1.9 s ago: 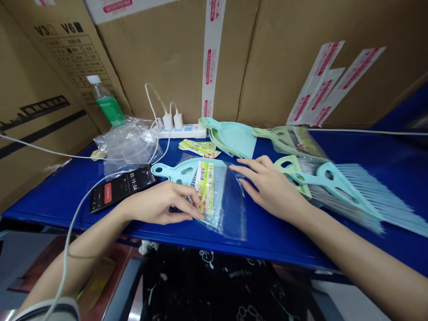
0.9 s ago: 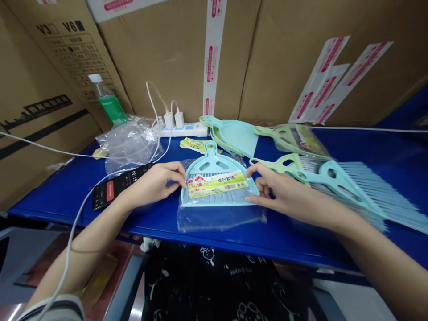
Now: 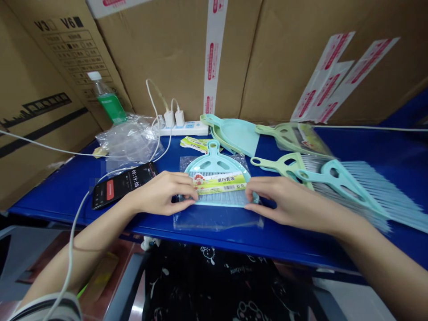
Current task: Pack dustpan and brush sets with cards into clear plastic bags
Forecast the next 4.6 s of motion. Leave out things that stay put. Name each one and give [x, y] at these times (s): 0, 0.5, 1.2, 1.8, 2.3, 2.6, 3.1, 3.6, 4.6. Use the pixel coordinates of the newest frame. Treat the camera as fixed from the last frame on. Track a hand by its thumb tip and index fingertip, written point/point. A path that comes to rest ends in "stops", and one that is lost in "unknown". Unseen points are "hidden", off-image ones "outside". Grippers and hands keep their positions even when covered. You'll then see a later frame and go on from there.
left hand: [194, 200]/[197, 206] [195, 198]/[195, 204] [187, 203]/[191, 209] [174, 206]/[188, 212] [188, 212]/[187, 214] [187, 197]/[183, 204] [196, 193]/[193, 199] [196, 188]/[191, 194] [191, 186]/[192, 184]
right hand: [246, 201]/[252, 207] [240, 197]/[242, 204] [240, 194]/[246, 207] [242, 200]/[247, 202] [241, 202]/[244, 203] [240, 202]/[244, 204] [240, 205]/[246, 207] [240, 192]/[258, 204] [241, 187]/[241, 186]

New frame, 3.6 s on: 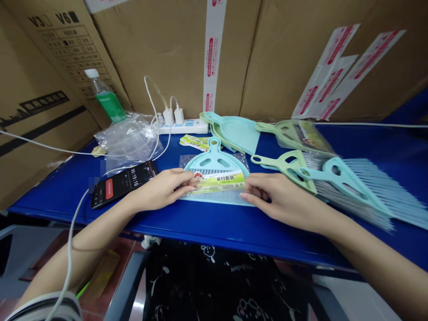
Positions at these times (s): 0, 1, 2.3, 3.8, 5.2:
left hand: [195, 187]/[191, 193] [190, 184]/[192, 183] [184, 184]/[214, 185] [186, 178]/[181, 182] [182, 176]/[183, 176]
right hand: [240, 191]/[258, 203] [241, 185]/[241, 185] [247, 183]/[235, 184] [244, 184]/[252, 187] [242, 175]/[247, 181]

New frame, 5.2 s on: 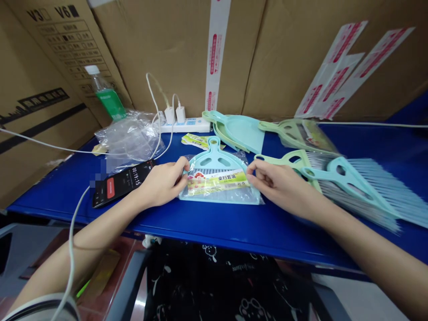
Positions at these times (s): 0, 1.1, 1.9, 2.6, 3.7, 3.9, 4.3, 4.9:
left hand: [185, 175]/[186, 175] [196, 179]/[204, 181] [199, 186]/[213, 185] [200, 187]/[214, 185] [190, 183]/[200, 185] [191, 184]/[202, 186] [184, 180]/[192, 186] [179, 177]/[185, 185]
right hand: [246, 174]/[251, 181] [233, 183]/[228, 184] [235, 187]/[221, 188] [236, 187]/[220, 189] [239, 186]/[225, 189] [239, 187]/[222, 189] [242, 185]/[233, 190] [252, 182]/[255, 194]

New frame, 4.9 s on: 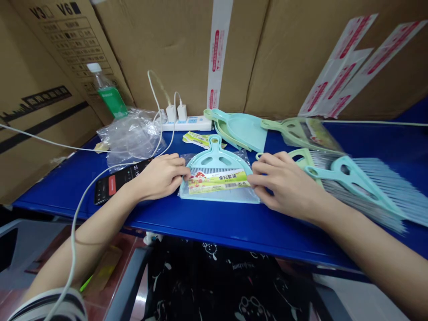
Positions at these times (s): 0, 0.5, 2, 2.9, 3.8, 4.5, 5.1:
left hand: [180, 175]/[185, 183] [187, 178]/[182, 183] [202, 185]/[211, 181] [197, 187]/[214, 182] [185, 173]/[189, 174] [188, 184]/[190, 186] [199, 183]/[203, 180]
right hand: [253, 181]/[256, 192] [250, 183]/[256, 186] [235, 192]/[221, 185] [231, 187]/[219, 184] [244, 175]/[233, 178] [252, 170]/[248, 145] unknown

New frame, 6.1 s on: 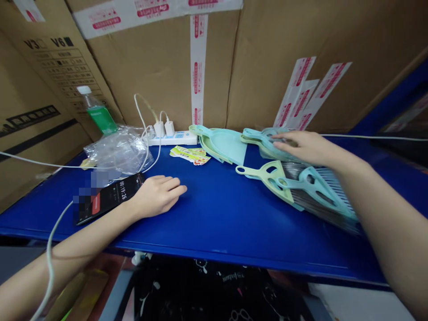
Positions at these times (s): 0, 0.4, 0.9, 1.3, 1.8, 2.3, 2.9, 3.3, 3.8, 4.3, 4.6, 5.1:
light blue dustpan: [227, 144] [227, 144] [227, 144] [227, 145] [211, 157] [202, 193] [204, 214] [204, 215] [213, 208] [208, 209] stops
light blue hand brush: [324, 189] [324, 189] [324, 189] [324, 189] [324, 189] [315, 186] [230, 209] [217, 210] [222, 203] [203, 200] stops
light green hand brush: [280, 179] [280, 179] [280, 179] [280, 179] [280, 179] [280, 179] [280, 179] [280, 179] [272, 188] [279, 190] [283, 192] [287, 195]
left hand: [181, 190]/[183, 191] [174, 176]/[178, 178] [214, 161]/[221, 154] [218, 156]/[219, 157] [202, 177]/[210, 177] [198, 220]/[206, 218] [202, 231]/[205, 231] [180, 178]/[183, 181] [201, 204]/[202, 193] [183, 195]/[183, 186] [184, 197]/[184, 191] [182, 190]/[183, 186]
right hand: [271, 144]/[266, 142] [264, 153]/[258, 144] [263, 151]/[255, 145] [269, 168]/[271, 174] [279, 188]/[288, 180] [266, 168]/[268, 167] [191, 193]/[193, 190] [194, 185]/[191, 179] [242, 176]/[235, 170] [252, 169]/[240, 166] [256, 171]/[242, 168] [259, 173]/[246, 171]

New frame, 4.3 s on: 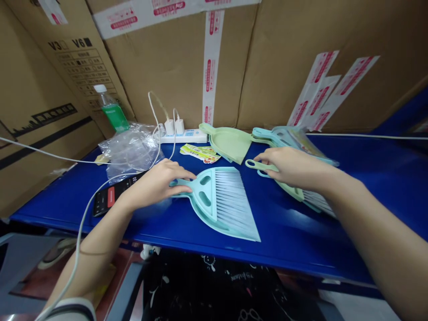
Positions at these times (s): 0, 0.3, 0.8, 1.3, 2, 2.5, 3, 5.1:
light blue dustpan: [221, 205] [221, 205] [221, 205] [226, 215] [226, 216] [223, 220] [219, 215] [218, 215]
light blue hand brush: [217, 196] [219, 197] [218, 197] [219, 206] [217, 207] [216, 211] [211, 207] [211, 207]
light green hand brush: [296, 189] [300, 191] [305, 194] [296, 183] stops
left hand: [196, 191]/[196, 182] [198, 192]/[197, 187] [195, 186]/[195, 182] [198, 187]/[204, 184] [201, 194]/[207, 183] [195, 196]/[203, 189] [189, 195]/[197, 189] [190, 195]/[198, 190]
right hand: [266, 168]/[252, 164] [270, 169]/[254, 166] [274, 171]/[258, 170] [214, 226]/[200, 180] [209, 231]/[197, 182] [212, 196]/[202, 179] [217, 158]/[214, 163] unknown

